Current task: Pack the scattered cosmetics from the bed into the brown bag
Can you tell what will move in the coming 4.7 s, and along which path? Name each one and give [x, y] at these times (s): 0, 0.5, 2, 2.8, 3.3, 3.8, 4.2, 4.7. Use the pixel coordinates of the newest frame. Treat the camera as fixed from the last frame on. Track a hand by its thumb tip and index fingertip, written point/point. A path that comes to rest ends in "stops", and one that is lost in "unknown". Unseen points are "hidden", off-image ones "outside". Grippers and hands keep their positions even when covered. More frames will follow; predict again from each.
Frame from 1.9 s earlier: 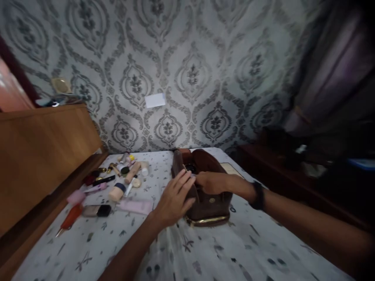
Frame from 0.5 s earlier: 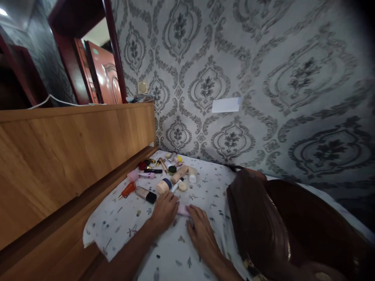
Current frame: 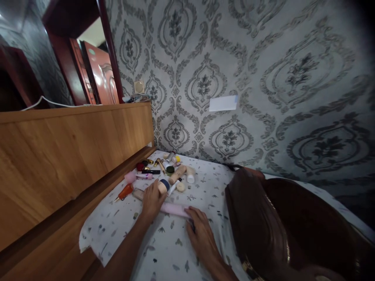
red jar with gold lid: [141, 166] [141, 166] [141, 166] [141, 166] [150, 170] [161, 175] [175, 182] [197, 206]
left hand: [163, 192]/[159, 180] [160, 198]/[163, 184] [124, 177]/[122, 174] [135, 167]/[135, 163] unknown
right hand: [190, 220]/[184, 209] [190, 220]/[183, 210] [191, 218]/[185, 210] [191, 218]/[186, 210] [193, 219]/[186, 211] [192, 219]/[186, 210] [190, 213]/[187, 204] [209, 212]/[199, 206]

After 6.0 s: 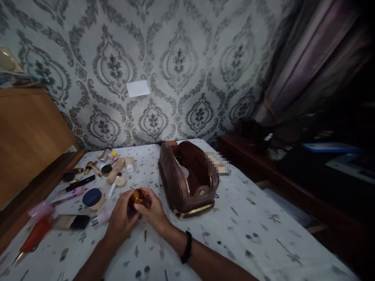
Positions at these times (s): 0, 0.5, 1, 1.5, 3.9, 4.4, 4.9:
red jar with gold lid: [137, 200] [142, 196] [174, 194] [213, 152] hidden hidden [194, 181]
left hand: [137, 208]/[135, 191] [138, 210]/[129, 189] [164, 208]/[165, 190] [199, 202]/[203, 189] [196, 214]/[208, 207] stops
right hand: [133, 206]/[139, 190] [142, 203]/[143, 191] [175, 210]/[172, 183] [220, 152]/[213, 148] [191, 185]/[188, 186] [193, 182]/[190, 181] [191, 168]/[185, 170]

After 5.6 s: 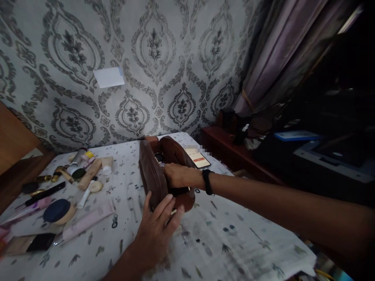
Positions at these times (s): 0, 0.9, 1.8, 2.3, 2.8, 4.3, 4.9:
left hand: [170, 219]/[183, 208] [169, 219]/[181, 207] [174, 222]/[183, 207] [162, 232]/[172, 215] [78, 207]/[82, 193] [71, 206]/[73, 201] [82, 199]/[86, 195]
right hand: [167, 181]/[166, 181] [169, 178]/[168, 181] [193, 207]/[179, 205] unknown

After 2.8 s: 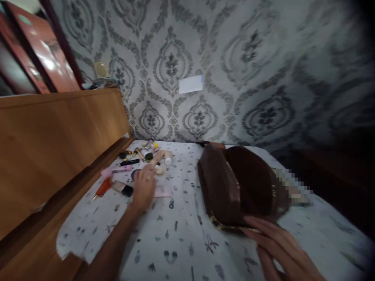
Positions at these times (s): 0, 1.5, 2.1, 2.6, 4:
left hand: [153, 179]/[156, 170] [147, 177]/[148, 174] [153, 175]/[154, 173] [156, 176]/[156, 177] unknown
right hand: [254, 243]/[240, 232] [180, 212]/[172, 214] stops

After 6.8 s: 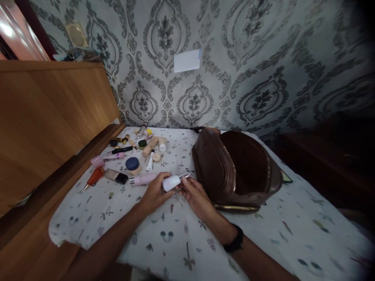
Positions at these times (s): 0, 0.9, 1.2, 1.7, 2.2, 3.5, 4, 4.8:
white bottle with silver cap: [174, 182] [177, 185] [183, 191] [182, 199] [183, 210] [268, 160] [266, 167] [254, 180]
left hand: [174, 190]/[172, 177] [179, 200]/[173, 176] [169, 183]/[171, 171] [172, 181]/[174, 178] [171, 191]/[174, 177] [236, 203]/[253, 192] [238, 210]/[255, 210] [239, 212]/[253, 212]
right hand: [183, 177]/[180, 180] [185, 177]/[184, 178] [182, 178]/[177, 180] [178, 183]/[171, 189] [182, 196]/[172, 193] [268, 152]/[261, 137] [265, 163]/[260, 162] [255, 179]/[254, 180]

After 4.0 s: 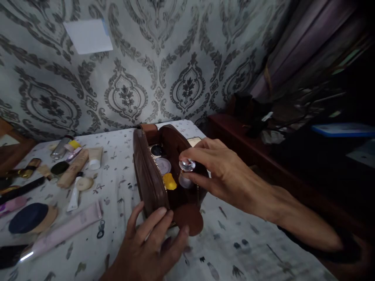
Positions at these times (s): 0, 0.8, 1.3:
white bottle with silver cap: [186, 173] [183, 185] [182, 186]
right hand: [185, 169]/[181, 167] [184, 183]/[184, 186] [182, 187]/[182, 182]

